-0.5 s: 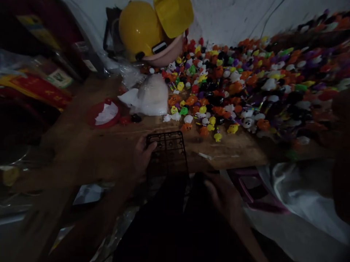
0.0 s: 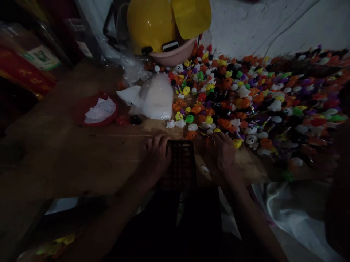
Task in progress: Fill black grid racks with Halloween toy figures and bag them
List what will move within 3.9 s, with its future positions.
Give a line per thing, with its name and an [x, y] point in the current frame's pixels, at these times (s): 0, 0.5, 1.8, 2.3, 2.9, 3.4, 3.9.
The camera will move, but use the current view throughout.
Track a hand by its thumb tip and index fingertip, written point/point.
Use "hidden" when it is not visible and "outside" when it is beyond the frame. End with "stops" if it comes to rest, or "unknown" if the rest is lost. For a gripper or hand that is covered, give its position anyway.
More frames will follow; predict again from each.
round orange pumpkin toy: hidden hidden hidden hidden [225, 150] [214, 146] [200, 148]
red toy figure: hidden hidden hidden hidden [170, 92] [161, 120] [148, 130]
orange pumpkin toy with pointed hat: hidden hidden hidden hidden [157, 98] [151, 126] [138, 137]
right hand: [212, 140]/[205, 137] [239, 138]/[238, 136] unknown

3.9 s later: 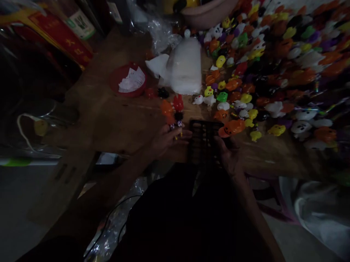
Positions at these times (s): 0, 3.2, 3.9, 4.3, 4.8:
black grid rack: [205, 143] hidden [223, 145] stops
round orange pumpkin toy: [234, 127] hidden [201, 116] stops
red toy figure: [178, 103] [177, 121] [179, 138] [218, 136] [257, 131]
orange pumpkin toy with pointed hat: [167, 110] [179, 131] [162, 144] [182, 146] [174, 118]
left hand: [185, 127]/[183, 126] [195, 142]/[194, 148] [189, 155]/[186, 152] [190, 151]/[194, 149] [194, 123]/[194, 123]

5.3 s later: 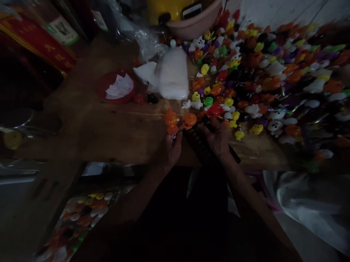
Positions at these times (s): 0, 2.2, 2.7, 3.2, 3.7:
red toy figure: [214, 111] [201, 112] stops
orange pumpkin toy with pointed hat: [172, 122] [183, 76] [174, 63] [183, 74] [191, 78]
white ghost toy: hidden [231, 71] [217, 75] [203, 78] [226, 113]
left hand: [182, 130]/[183, 128] [191, 81]/[192, 85] [190, 72]/[186, 83] [198, 85]/[199, 92] [203, 95]/[206, 97]
right hand: [198, 123]/[199, 124] [235, 81]/[234, 77] [192, 85]/[195, 75] [202, 98]/[202, 103] [211, 120]/[211, 119]

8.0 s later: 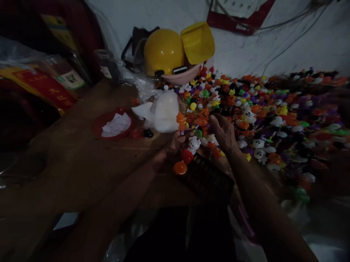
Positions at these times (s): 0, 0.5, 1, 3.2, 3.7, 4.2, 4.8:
orange pumpkin toy with pointed hat: hidden [185, 122] [177, 119] hidden hidden [181, 132] [171, 175]
orange toy figure: hidden [206, 124] [203, 138] [199, 136] [199, 136] [202, 133] [202, 133]

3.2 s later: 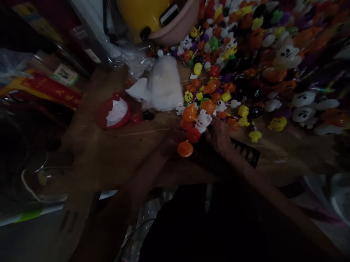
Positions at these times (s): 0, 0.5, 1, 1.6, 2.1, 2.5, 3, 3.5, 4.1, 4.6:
black grid rack: [223, 154] [223, 154] [223, 154] [223, 154] [223, 154] [222, 157] [216, 153] [222, 163] [218, 145] [219, 152]
orange pumpkin toy with pointed hat: hidden hidden [184, 107] [144, 165] [306, 216] [219, 147] [216, 134] [162, 168] [230, 189] [205, 185]
right hand: [201, 125]/[197, 128] [200, 125]/[196, 127] [207, 124]/[205, 126] [119, 200]/[120, 189] [234, 227]/[226, 214] [206, 161]/[205, 157] [211, 153]/[207, 145] [202, 175]/[196, 169] [220, 120]/[222, 122] [241, 105]/[241, 106]

